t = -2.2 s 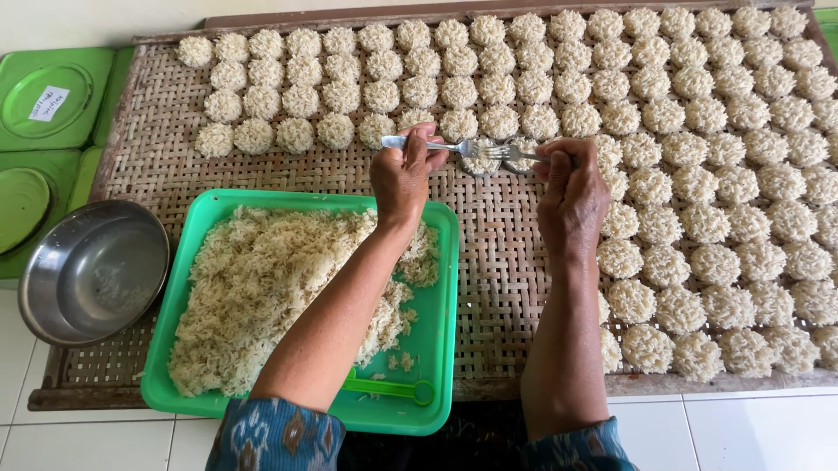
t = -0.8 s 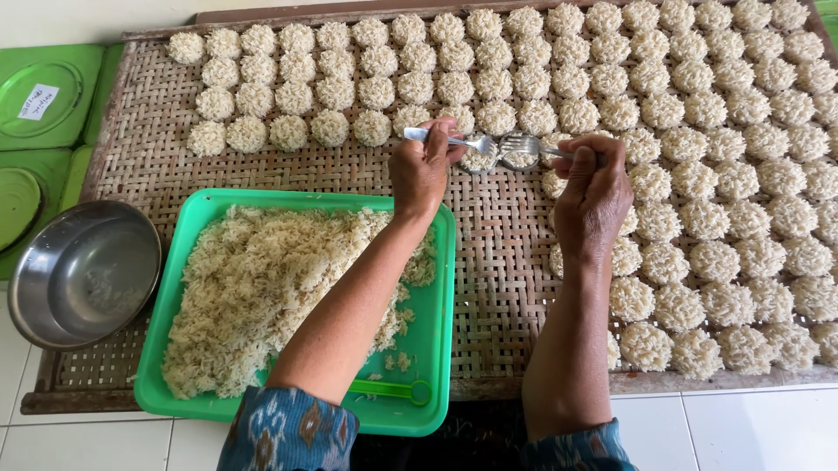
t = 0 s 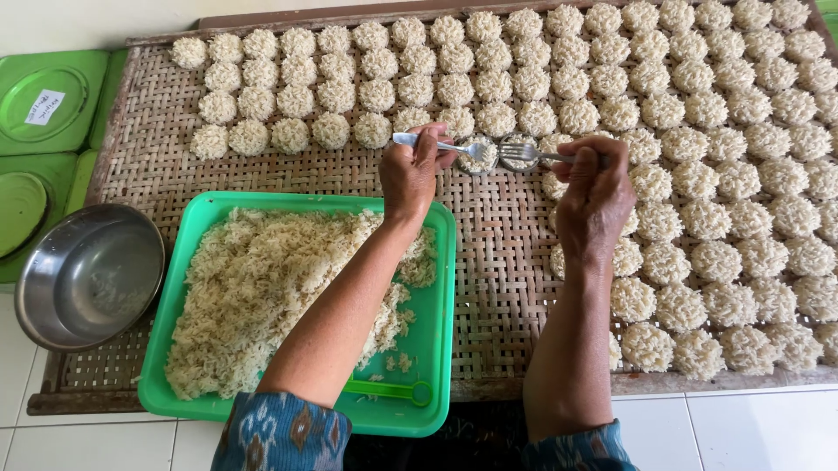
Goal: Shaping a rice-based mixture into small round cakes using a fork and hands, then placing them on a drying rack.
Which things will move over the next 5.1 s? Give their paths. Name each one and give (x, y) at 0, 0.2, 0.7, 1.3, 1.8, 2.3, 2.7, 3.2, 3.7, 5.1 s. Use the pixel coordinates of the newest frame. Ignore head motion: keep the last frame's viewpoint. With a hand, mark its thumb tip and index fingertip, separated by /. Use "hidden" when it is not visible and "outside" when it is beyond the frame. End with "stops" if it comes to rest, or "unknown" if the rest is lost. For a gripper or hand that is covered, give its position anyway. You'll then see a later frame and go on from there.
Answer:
metal fork: (439, 145) (429, 138) (426, 138) (417, 133) (413, 132) (419, 144) (422, 145) (422, 139) (440, 138) (483, 128)
metal fork: (547, 156) (540, 162) (538, 158) (516, 161) (511, 160) (523, 151) (534, 151) (533, 146) (548, 151) (574, 145)
left hand: (429, 132)/(443, 127) (417, 123)/(431, 119) (412, 122)/(425, 118) (401, 117)/(414, 112) (397, 117)/(409, 112) (408, 129)/(419, 125) (410, 130)/(422, 127) (412, 124)/(423, 120) (429, 122)/(438, 117) (473, 114)/(484, 110)
right hand: (593, 143)/(577, 146) (584, 145)/(569, 152) (573, 147)/(556, 149) (548, 150)/(539, 156) (541, 153)/(531, 156) (555, 146)/(544, 147) (561, 146)/(549, 148) (565, 144)/(553, 146) (587, 146)/(571, 145) (599, 142)/(589, 144)

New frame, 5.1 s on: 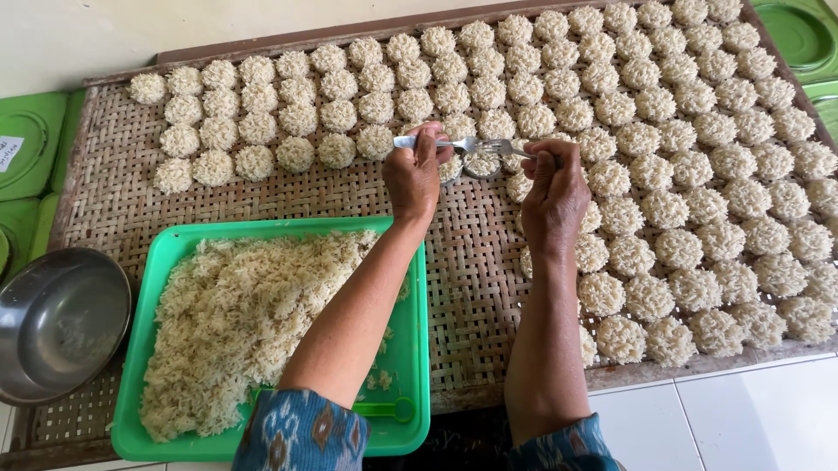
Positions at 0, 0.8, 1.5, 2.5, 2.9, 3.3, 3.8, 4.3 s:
metal fork: (439, 143) (418, 137) (427, 148) (440, 155) (436, 154) (429, 151) (415, 160) (427, 160)
metal fork: (524, 153) (507, 157) (508, 155) (535, 160) (536, 162) (531, 154) (521, 147) (521, 148)
left hand: (427, 131)/(438, 126) (403, 126)/(414, 119) (416, 137)/(426, 132) (432, 142)/(442, 138) (426, 141)/(439, 137) (421, 137)/(434, 134) (407, 148)/(421, 144) (417, 147)/(430, 145)
right hand: (546, 149)/(538, 151) (533, 150)/(521, 154) (530, 149)/(521, 151) (562, 148)/(554, 154) (564, 150)/(553, 151) (546, 140)/(542, 144) (542, 129)/(540, 135) (536, 129)/(534, 139)

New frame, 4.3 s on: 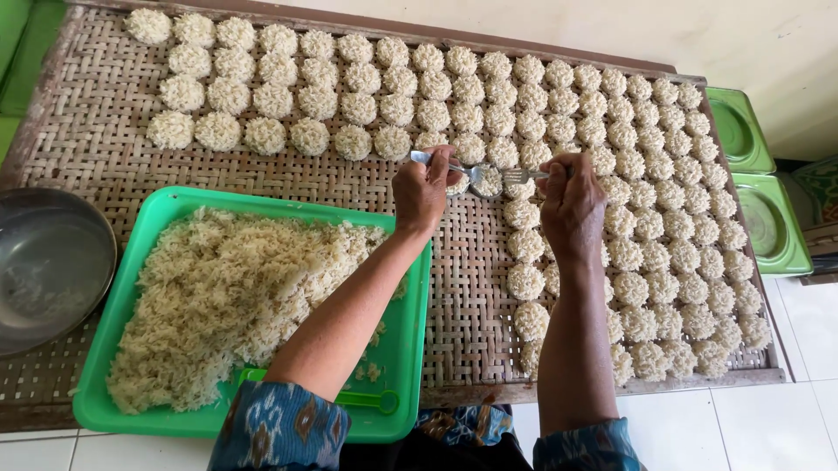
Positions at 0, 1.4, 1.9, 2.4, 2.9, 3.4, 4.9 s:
metal fork: (448, 165) (451, 167) (453, 168) (448, 170) (464, 170) (455, 177) (457, 172)
left hand: (443, 151)/(452, 151) (447, 158)/(457, 155) (446, 156)/(456, 154) (444, 157)/(454, 156) (458, 160)/(468, 157) (449, 165)/(457, 164) (453, 158)/(459, 157)
right hand: (558, 161)/(552, 168) (552, 171)/(546, 174) (550, 177)/(543, 181) (547, 178)/(542, 183) (553, 175)/(548, 179) (555, 175)/(549, 179) (563, 170)/(554, 176)

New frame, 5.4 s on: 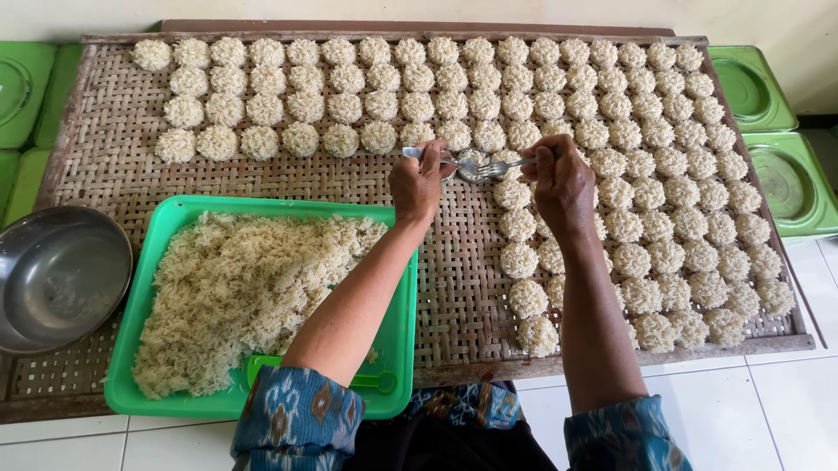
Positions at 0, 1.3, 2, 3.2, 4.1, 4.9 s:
metal fork: (441, 158) (430, 153) (444, 159) (264, 268) (211, 346) (227, 348)
metal fork: (517, 164) (506, 163) (528, 157) (297, 269) (193, 375) (214, 382)
left hand: (435, 148)/(445, 144) (419, 143)/(429, 139) (439, 150)/(448, 146) (291, 269)/(284, 251) (201, 355)/(214, 334) (218, 361)/(229, 340)
right hand: (541, 147)/(534, 152) (526, 150)/(520, 153) (549, 145)/(541, 146) (322, 273)/(324, 259) (296, 330)/(292, 300) (323, 321)/(318, 312)

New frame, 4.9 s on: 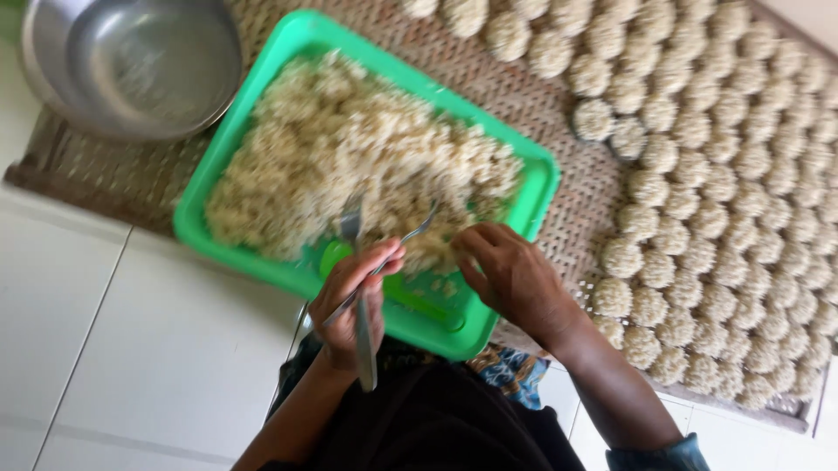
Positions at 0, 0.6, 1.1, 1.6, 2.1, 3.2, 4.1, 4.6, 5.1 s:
metal fork: (384, 262) (415, 288) (422, 277) (419, 274) (421, 275) (388, 259) (387, 261) (390, 261) (397, 262)
metal fork: (360, 294) (387, 316) (395, 307) (395, 300) (397, 301) (364, 284) (362, 286) (365, 286) (369, 290)
small clump of rice: (453, 258) (523, 252) (677, 148) (661, 142) (646, 135) stops
small clump of rice: hidden hidden hidden hidden hidden hidden (435, 258) (479, 251) (489, 234)
left hand: (375, 275)/(384, 250) (404, 304)/(405, 280) (414, 297)/(415, 273) (414, 292)/(413, 269) (417, 292)/(416, 268) (379, 274)/(389, 246) (375, 273)/(387, 247) (378, 276)/(388, 248) (383, 278)/(392, 250)
right hand: (458, 260)/(459, 248) (535, 264)/(524, 248) (694, 162)/(684, 136) (672, 134)/(671, 128) (691, 142)/(688, 134) (492, 225)/(481, 223) (436, 268)/(439, 253) (489, 249)/(478, 231) (500, 241)/(485, 226)

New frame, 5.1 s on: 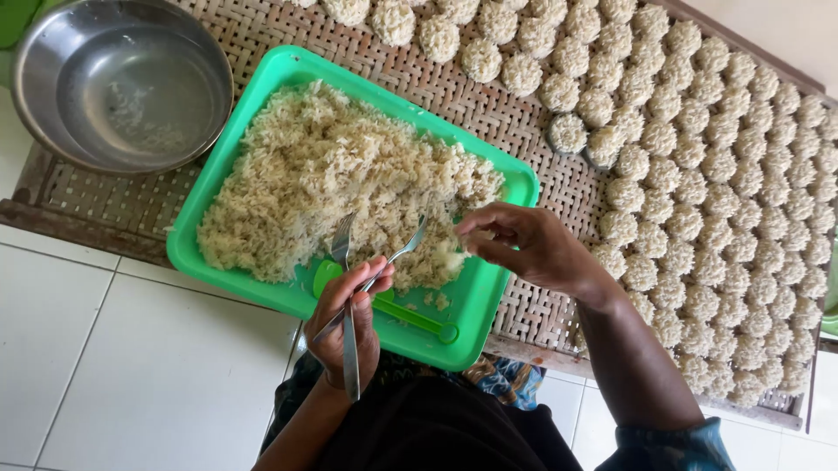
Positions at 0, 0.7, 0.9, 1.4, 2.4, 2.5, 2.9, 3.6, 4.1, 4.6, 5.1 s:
metal fork: (375, 277) (379, 285) (380, 284) (377, 282) (466, 284) (487, 269) (625, 257) (654, 122) (648, 123) (647, 127) (645, 131)
metal fork: (347, 307) (353, 313) (354, 314) (352, 312) (448, 311) (488, 285) (761, 336) (771, 191) (733, 191) (724, 185) (741, 190)
small clump of rice: (465, 243) (586, 130) (580, 130) (585, 123) (585, 123) (585, 123) (585, 123) hidden hidden hidden hidden
left hand: (360, 294)/(369, 265) (370, 301)/(373, 273) (373, 300)/(372, 272) (370, 298)/(370, 269) (468, 298)/(483, 270) (500, 289)/(525, 244) (637, 272)/(677, 225) (669, 108)/(669, 101) (657, 108)/(662, 102) (654, 111)/(657, 105) (649, 115)/(653, 110)
right hand: (476, 250)/(461, 236) (592, 134)/(595, 125) (583, 137)/(579, 126) (621, 103)/(611, 100) (544, 279)/(569, 276) (509, 362)/(519, 303) (775, 329)/(716, 309) (795, 190)/(774, 186) (755, 191)/(738, 187) (752, 187)/(735, 184) (762, 191)/(748, 188)

